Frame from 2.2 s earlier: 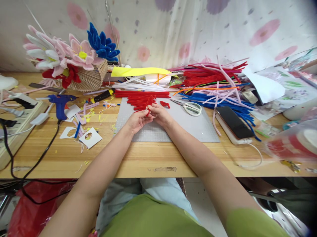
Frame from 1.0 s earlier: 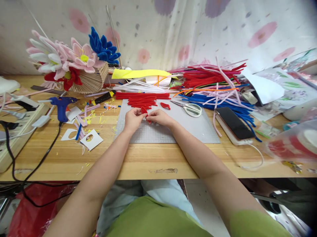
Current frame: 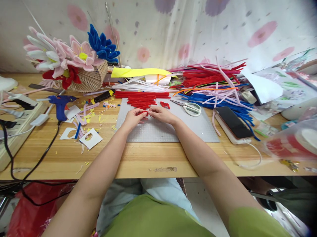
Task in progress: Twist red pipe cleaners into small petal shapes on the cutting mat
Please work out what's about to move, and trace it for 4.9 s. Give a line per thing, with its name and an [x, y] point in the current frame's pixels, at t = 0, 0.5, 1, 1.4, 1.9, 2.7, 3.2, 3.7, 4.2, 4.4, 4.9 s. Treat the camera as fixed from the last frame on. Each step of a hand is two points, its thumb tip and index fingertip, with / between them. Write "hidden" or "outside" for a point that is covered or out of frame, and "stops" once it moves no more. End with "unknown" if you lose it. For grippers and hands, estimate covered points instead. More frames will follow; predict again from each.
left hand: [150, 113]/[147, 113] [149, 113]/[147, 114] [149, 114]/[146, 115] [147, 110]/[147, 113] [145, 113]/[144, 114] [149, 114]/[149, 120] [151, 114]/[152, 116] [150, 113]/[151, 117] [148, 110]/[148, 115] [150, 111]/[148, 117] [146, 112]/[145, 117]
right hand: [148, 113]/[152, 116] [147, 111]/[150, 115] [147, 112]/[150, 115] [146, 108]/[149, 114] [144, 111]/[148, 114] [145, 110]/[149, 112] [143, 108]/[150, 114] [140, 108]/[147, 114] [146, 106]/[150, 109] [147, 106]/[149, 111] [143, 108]/[143, 113]

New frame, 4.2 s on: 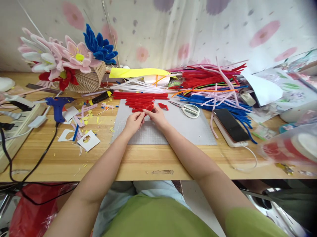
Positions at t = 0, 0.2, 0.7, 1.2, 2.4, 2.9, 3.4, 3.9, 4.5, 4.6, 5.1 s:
left hand: [145, 112]/[145, 118] [148, 114]/[145, 119] [144, 115]/[142, 120] [145, 113]/[143, 119] [142, 117]/[140, 112] [143, 114]/[142, 113] [143, 115]/[141, 115] [143, 114]/[142, 114] stops
right hand: [143, 109]/[148, 111] [144, 109]/[147, 114] [141, 111]/[141, 115] [142, 108]/[141, 113] [143, 115]/[144, 116] stops

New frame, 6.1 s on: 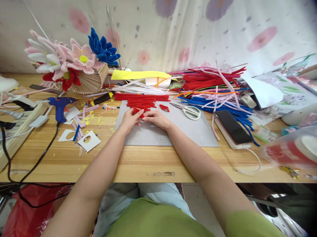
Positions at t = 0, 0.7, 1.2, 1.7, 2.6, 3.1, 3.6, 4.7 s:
red pipe cleaner petal: [140, 114] [141, 115] [143, 115] [143, 115] [144, 120] [144, 118] [143, 117] [140, 118]
left hand: [145, 109]/[142, 112] [142, 106]/[141, 113] [146, 111]/[142, 114] [146, 110]/[142, 114] [145, 113]/[139, 117] [143, 109]/[139, 115] [145, 113]/[143, 111] [148, 116]/[144, 117]

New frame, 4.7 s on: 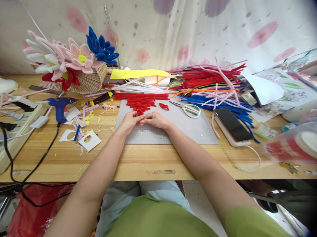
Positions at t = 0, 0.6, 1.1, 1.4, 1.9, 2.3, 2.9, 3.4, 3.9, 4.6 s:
red pipe cleaner petal: [140, 117] [141, 117] [141, 118] [138, 115] [132, 114] [134, 108] [136, 107] [138, 108] stops
red pipe cleaner petal: [164, 106] [164, 106] [164, 106] [164, 106] [162, 106] [145, 106] [144, 107] [147, 108] stops
left hand: [147, 115]/[144, 116] [144, 111]/[140, 115] [144, 115]/[140, 114] [142, 115]/[139, 114] [141, 116]/[137, 111] [142, 112]/[131, 103] [143, 112]/[130, 102] [144, 114]/[130, 103] [146, 117]/[134, 103] [144, 116]/[131, 103]
right hand: [141, 122]/[141, 125] [140, 122]/[142, 124] [141, 123]/[141, 125] [150, 114]/[148, 110] [162, 109]/[164, 110] [148, 108]/[149, 109] [142, 113]/[144, 114] [150, 110]/[150, 112] [146, 110]/[149, 108] [146, 111]/[148, 109]

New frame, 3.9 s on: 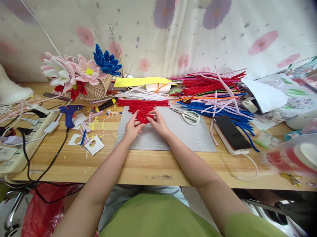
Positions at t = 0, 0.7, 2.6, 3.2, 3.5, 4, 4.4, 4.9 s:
red pipe cleaner petal: [140, 117] [140, 116] [165, 109] stops
red pipe cleaner petal: [147, 118] [146, 117] [172, 114] stops
left hand: [146, 124]/[135, 110] [144, 123]/[133, 110] [149, 106]/[149, 106] [139, 118]/[139, 117] [141, 115]/[141, 114] [139, 102]/[140, 102] [145, 108]/[146, 108] [147, 111]/[147, 111]
right hand: [146, 118]/[149, 115] [146, 118]/[149, 116] [181, 103]/[174, 107] [157, 116]/[155, 115] [157, 116]/[155, 114] [158, 115]/[156, 115] [157, 116]/[156, 115] [157, 115]/[156, 105]

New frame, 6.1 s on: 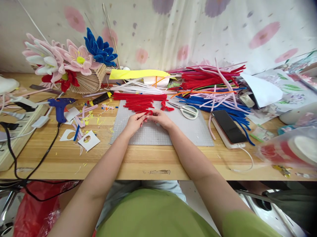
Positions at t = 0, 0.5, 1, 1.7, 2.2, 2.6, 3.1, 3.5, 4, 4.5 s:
left hand: [147, 116]/[149, 113] [150, 117]/[152, 116] [149, 113]/[153, 118] [151, 116]/[153, 119] [153, 121]/[152, 121] [151, 120]/[149, 121] [152, 122]/[150, 124] [153, 124]/[150, 125] [155, 124]/[151, 125] [140, 115]/[138, 116]
right hand: [147, 115]/[149, 117] [152, 110]/[152, 113] [153, 107]/[152, 109] [152, 107]/[152, 109] [151, 109]/[151, 111] [151, 109]/[148, 109] [150, 110]/[148, 112] [149, 111]/[149, 112] [150, 111]/[152, 112] [150, 115]/[149, 115]

